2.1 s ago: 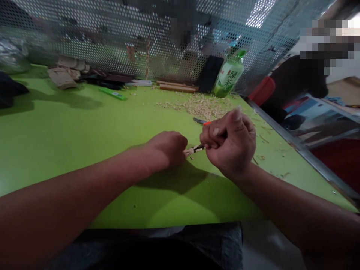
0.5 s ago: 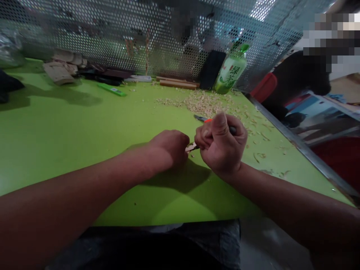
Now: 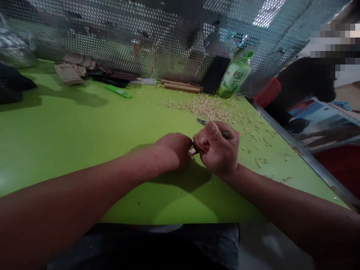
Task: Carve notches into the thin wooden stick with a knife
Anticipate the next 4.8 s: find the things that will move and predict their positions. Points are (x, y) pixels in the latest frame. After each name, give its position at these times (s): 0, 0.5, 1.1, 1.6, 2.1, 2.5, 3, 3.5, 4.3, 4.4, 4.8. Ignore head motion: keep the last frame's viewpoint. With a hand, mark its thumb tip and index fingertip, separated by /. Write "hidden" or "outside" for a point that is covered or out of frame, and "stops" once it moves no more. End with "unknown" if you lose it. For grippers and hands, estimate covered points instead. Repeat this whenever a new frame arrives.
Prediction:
slim dark metal carving knife: (210, 144) (221, 149) (218, 145) (216, 144) (212, 143) (208, 147) (214, 147) (216, 146) (210, 144) (213, 145) (219, 144)
left hand: (189, 155)/(185, 156) (188, 150)/(180, 153) (184, 152)/(179, 154) (186, 152)/(179, 154) (187, 153)/(180, 154) (187, 152)/(181, 153) (187, 152)/(179, 153) (185, 150)/(178, 153) (183, 151)/(178, 154) (184, 151)/(178, 154) (186, 151)/(180, 152)
right hand: (211, 117)/(213, 140) (230, 134)/(220, 155) (234, 121)/(222, 145) (229, 124)/(218, 147) (212, 126)/(213, 148) (204, 130)/(208, 149) (228, 123)/(218, 147) (235, 122)/(222, 146) (214, 125)/(212, 145) (223, 123)/(216, 144) (230, 122)/(222, 144)

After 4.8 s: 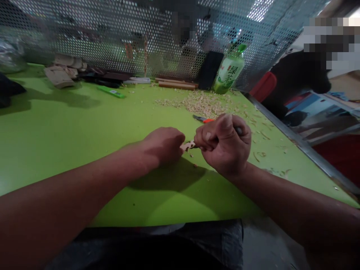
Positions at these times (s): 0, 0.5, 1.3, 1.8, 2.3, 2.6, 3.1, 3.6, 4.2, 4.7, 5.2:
thin notched wooden stick: (186, 147) (187, 147) (186, 147) (188, 147) (172, 91) (164, 86) (163, 75) (166, 81) (175, 88) (183, 96) (185, 99)
slim dark metal carving knife: (214, 140) (210, 138) (206, 142) (218, 132) (209, 115) (144, 122) stops
orange utility knife: (210, 121) (210, 121) (210, 121) (210, 121) (210, 121) (210, 121) (210, 118) (221, 104) (231, 105) (220, 121) (220, 120)
left hand: (183, 150)/(177, 150) (184, 151)/(179, 152) (184, 151)/(178, 155) (183, 150)/(176, 151) (169, 102)/(169, 106) (163, 90)/(169, 93) (161, 87)/(173, 89) (167, 89)/(174, 95) (177, 102)/(181, 96) (185, 120)/(183, 113) (186, 120)/(184, 116)
right hand: (223, 115)/(217, 140) (222, 111)/(213, 136) (206, 123)/(207, 144) (253, 101)/(231, 129) (206, 121)/(194, 117) (205, 107)/(199, 99) (210, 125)/(202, 116) (202, 110)/(205, 112) (198, 109)/(198, 109) (191, 116)/(194, 123) (192, 114)/(198, 123)

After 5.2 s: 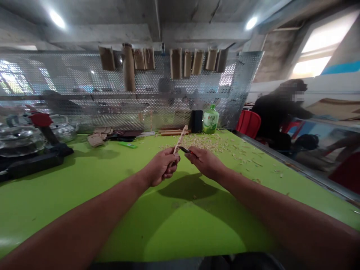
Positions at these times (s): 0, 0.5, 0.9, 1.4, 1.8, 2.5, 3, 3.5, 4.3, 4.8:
thin notched wooden stick: (178, 145) (177, 146) (180, 146) (179, 142) (181, 141) (182, 144) (183, 142) (182, 139) (184, 141) (185, 140)
orange utility knife: (194, 156) (192, 158) (195, 165) (197, 159) (196, 161) (196, 164) (196, 163) (193, 158) (195, 161) (196, 157)
left hand: (181, 158)/(179, 156) (181, 159)/(179, 157) (183, 158)/(181, 157) (181, 152)/(178, 148) (181, 152)/(183, 146) (183, 157)/(180, 154) stops

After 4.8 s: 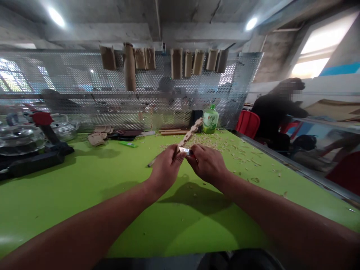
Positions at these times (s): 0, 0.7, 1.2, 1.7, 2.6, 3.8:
orange utility knife: (197, 156) (200, 152) (197, 155) (197, 155) (197, 163) (196, 165)
left hand: (184, 152)/(182, 154) (182, 151)/(183, 150) (182, 151)/(183, 154) (182, 151)/(181, 157) (185, 154)/(180, 162) (184, 156)/(178, 165)
right hand: (184, 156)/(192, 157) (190, 151)/(194, 155) (187, 151)/(192, 156) (188, 152)/(192, 156) (186, 154)/(193, 162) (185, 154)/(193, 163)

